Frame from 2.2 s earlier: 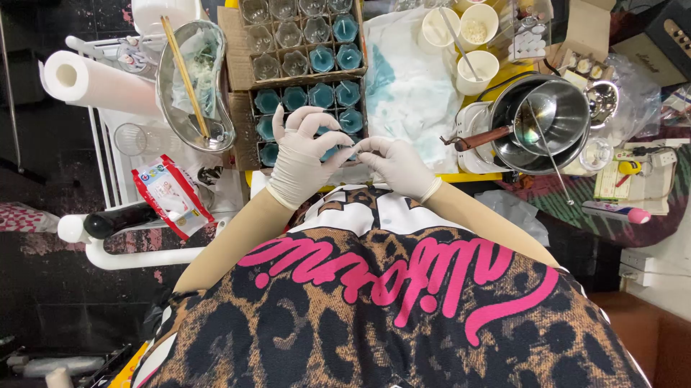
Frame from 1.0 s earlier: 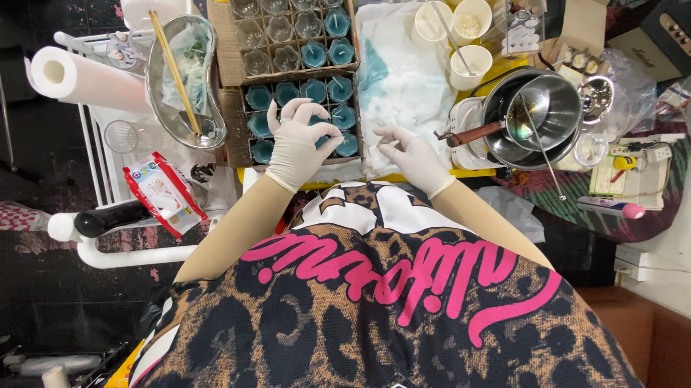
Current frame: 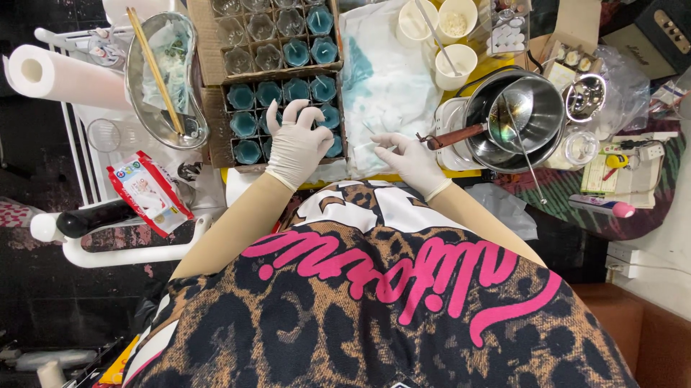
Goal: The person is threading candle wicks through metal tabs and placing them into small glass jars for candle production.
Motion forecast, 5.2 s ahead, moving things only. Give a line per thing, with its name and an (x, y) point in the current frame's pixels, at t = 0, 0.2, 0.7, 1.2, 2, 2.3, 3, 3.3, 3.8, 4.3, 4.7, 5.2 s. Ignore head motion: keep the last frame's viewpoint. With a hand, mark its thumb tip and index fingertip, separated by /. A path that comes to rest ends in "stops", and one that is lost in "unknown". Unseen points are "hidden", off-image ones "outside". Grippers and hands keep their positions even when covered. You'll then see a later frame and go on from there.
bunch of thin white wicks: (369, 143) (369, 144) (367, 144) (369, 144) (385, 136) (385, 135) (388, 137) (374, 138) (347, 155) (345, 157) (351, 154) (366, 148)
wick with metal tab: hidden hidden hidden hidden hidden hidden (210, 105) (297, 135) (337, 154) (336, 158) (320, 123) (306, 91)
left hand: (329, 140)/(324, 144) (328, 143)/(325, 148) (330, 150)/(327, 149) (323, 147)/(333, 146) (192, 125)/(185, 123) (211, 119)/(200, 112) (216, 109)/(208, 108) (297, 137)/(291, 132) (337, 154)/(332, 149) (340, 162)/(333, 158) (323, 129)/(312, 128) (307, 95)/(299, 96)
right hand: (376, 151)/(373, 141) (376, 151)/(372, 141) (376, 151)/(373, 142) (378, 151)/(374, 144) (393, 143)/(386, 139) (392, 146)/(385, 140) (391, 148)/(384, 144) (378, 151)/(374, 139) (346, 165)/(342, 152) (344, 165)/(347, 157) (351, 164)/(350, 138) (369, 159)/(371, 144)

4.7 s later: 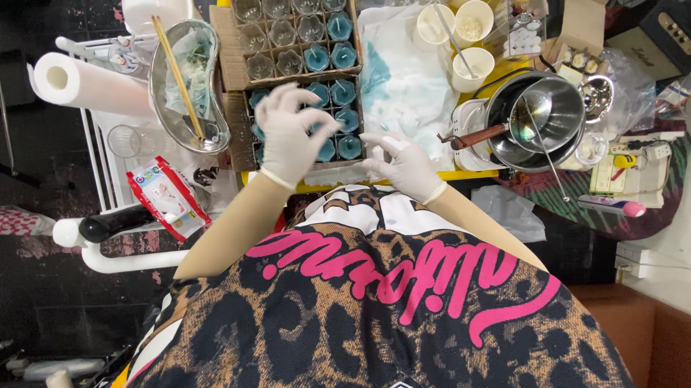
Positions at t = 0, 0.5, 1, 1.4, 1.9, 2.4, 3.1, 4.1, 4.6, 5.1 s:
bunch of thin white wicks: (365, 154) (379, 148) (379, 148) (382, 151) (380, 152) stops
wick with metal tab: (338, 123) (320, 92) (320, 92) (319, 92) (320, 93) (318, 97) (331, 101) stops
left hand: (338, 129)/(328, 128) (321, 96)/(312, 97) (320, 97)/(313, 98) (320, 97)/(313, 97) (321, 100)/(313, 100) (320, 104)/(313, 103) (257, 87)/(250, 89) (213, 65)/(208, 69) (216, 60)/(208, 64) (212, 58)/(207, 58)
right hand: (365, 164)/(364, 138) (383, 158)/(384, 144) (384, 162)/(385, 146) (383, 163)/(385, 147) (383, 163)/(383, 148) (381, 163)/(380, 150) (376, 164)/(375, 152) (382, 162)/(379, 153) stops

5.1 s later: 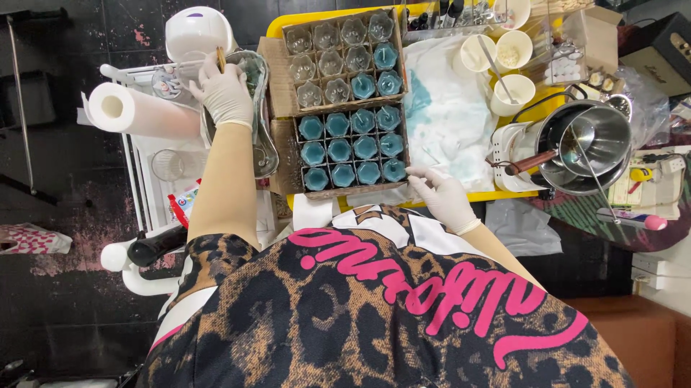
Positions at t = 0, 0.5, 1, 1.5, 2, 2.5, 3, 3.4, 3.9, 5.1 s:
bunch of thin white wicks: (407, 174) (410, 175) (417, 176) (407, 165) (410, 171) (405, 175) (404, 176) (407, 170) (404, 171) (420, 165)
wick with metal tab: hidden hidden hidden (392, 154) (414, 174) (408, 178) (412, 175) (415, 171) (410, 172) (363, 151)
left hand: (246, 76)/(241, 76) (245, 74)/(244, 75) (250, 79)/(249, 82) (380, 156)/(378, 152) (401, 172)/(398, 169) (395, 179)/(390, 175) (399, 172)/(393, 167) (402, 170)/(395, 168) (398, 171)/(392, 169) (355, 153)/(348, 155)
right hand: (413, 182)/(409, 173) (415, 184)/(411, 174) (423, 183)/(419, 173) (408, 179)/(407, 148) (408, 177)/(405, 170) (406, 183)/(408, 178) (405, 185)/(406, 180) (410, 178)/(406, 170) (408, 179)/(404, 173) (425, 173)/(425, 163)

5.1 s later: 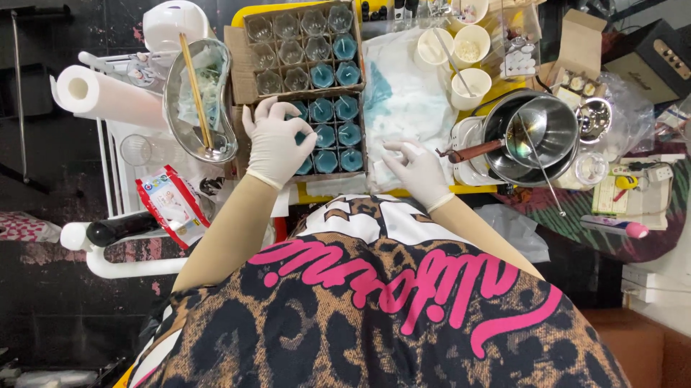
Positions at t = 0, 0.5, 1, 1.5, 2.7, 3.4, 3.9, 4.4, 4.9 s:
bunch of thin white wicks: (381, 152) (383, 159) (381, 160) (381, 160) (384, 158) (393, 155) (399, 157) stops
left hand: (315, 138)/(307, 141) (319, 137)/(313, 139) (316, 135)/(310, 136) (317, 135)/(312, 138) (324, 141)/(319, 136) (257, 155)/(252, 148) (219, 129)/(217, 121) (238, 134)/(228, 126) (239, 134)/(226, 123)
right hand: (386, 160)/(387, 149) (388, 166)/(390, 155) (388, 168)/(389, 158) (388, 168)/(389, 158) (389, 166)/(390, 158) (396, 162)/(396, 154) (400, 165)/(401, 156) (403, 163)/(405, 157) (405, 164)/(407, 158)

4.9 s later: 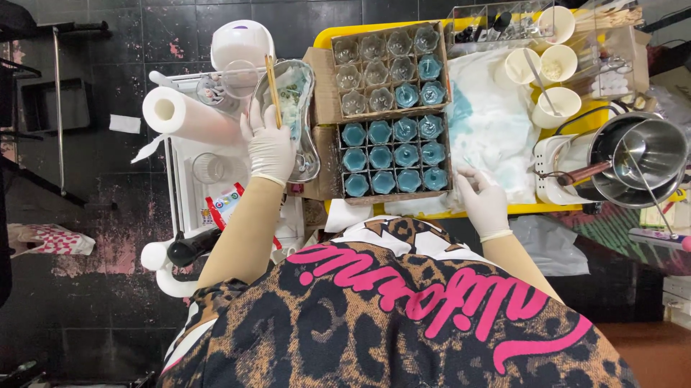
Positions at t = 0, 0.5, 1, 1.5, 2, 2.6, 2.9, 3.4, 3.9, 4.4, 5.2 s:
bunch of thin white wicks: (457, 172) (460, 170) (422, 178) (420, 172) (421, 178) (420, 184) (421, 182) (422, 172) (422, 170) (429, 163) (427, 164)
wick with metal tab: hidden hidden (393, 160) (429, 177) (436, 183) (434, 192) (434, 192) (436, 194) (405, 175) (382, 167) (379, 165)
left hand: (295, 144)/(284, 133) (295, 128)/(289, 126) (380, 162)/(377, 157) (415, 177)/(414, 171) (418, 176)/(420, 167) (420, 186)/(421, 175) (418, 186)/(413, 178) (426, 202)/(425, 195) (389, 171)/(382, 166) (372, 164)/(366, 164) (370, 161)/(367, 161)
right hand: (459, 179)/(459, 173) (462, 177)/(463, 171) (430, 186)/(423, 172) (424, 174)/(412, 171) (426, 184)/(414, 182) (425, 191)/(413, 186) (427, 185)/(418, 186) (430, 172)/(416, 178) (433, 172)/(418, 172) (444, 164)/(431, 165) (443, 166)/(431, 166)

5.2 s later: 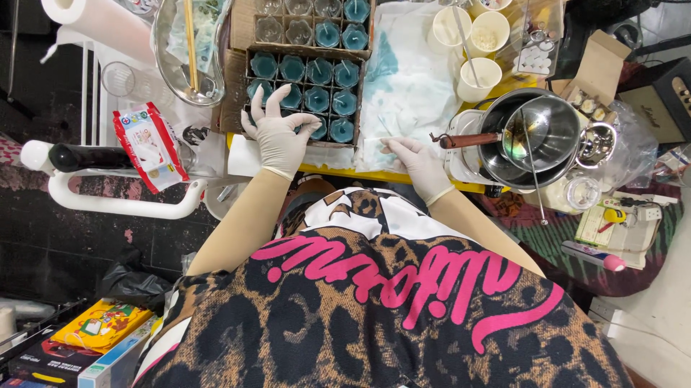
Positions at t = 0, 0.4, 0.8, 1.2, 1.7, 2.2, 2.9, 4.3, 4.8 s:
bunch of thin white wicks: (378, 139) (379, 138) (381, 138) (381, 138) (389, 138) (402, 136) stops
wick with metal tab: (318, 125) (317, 126) (319, 125) (319, 125) (334, 123) stops
left hand: (319, 127)/(316, 126) (320, 132)/(316, 130) (320, 128)/(315, 128) (322, 128)/(318, 128) (312, 117)/(306, 108) (216, 68)/(212, 64) (214, 55)/(212, 48) (212, 51)/(209, 45) (207, 46)/(206, 41)
right hand: (394, 144)/(382, 143) (393, 144)/(382, 142) (395, 144)/(383, 143) (395, 144)/(384, 142) (402, 143)/(392, 142) (411, 141)/(403, 138) stops

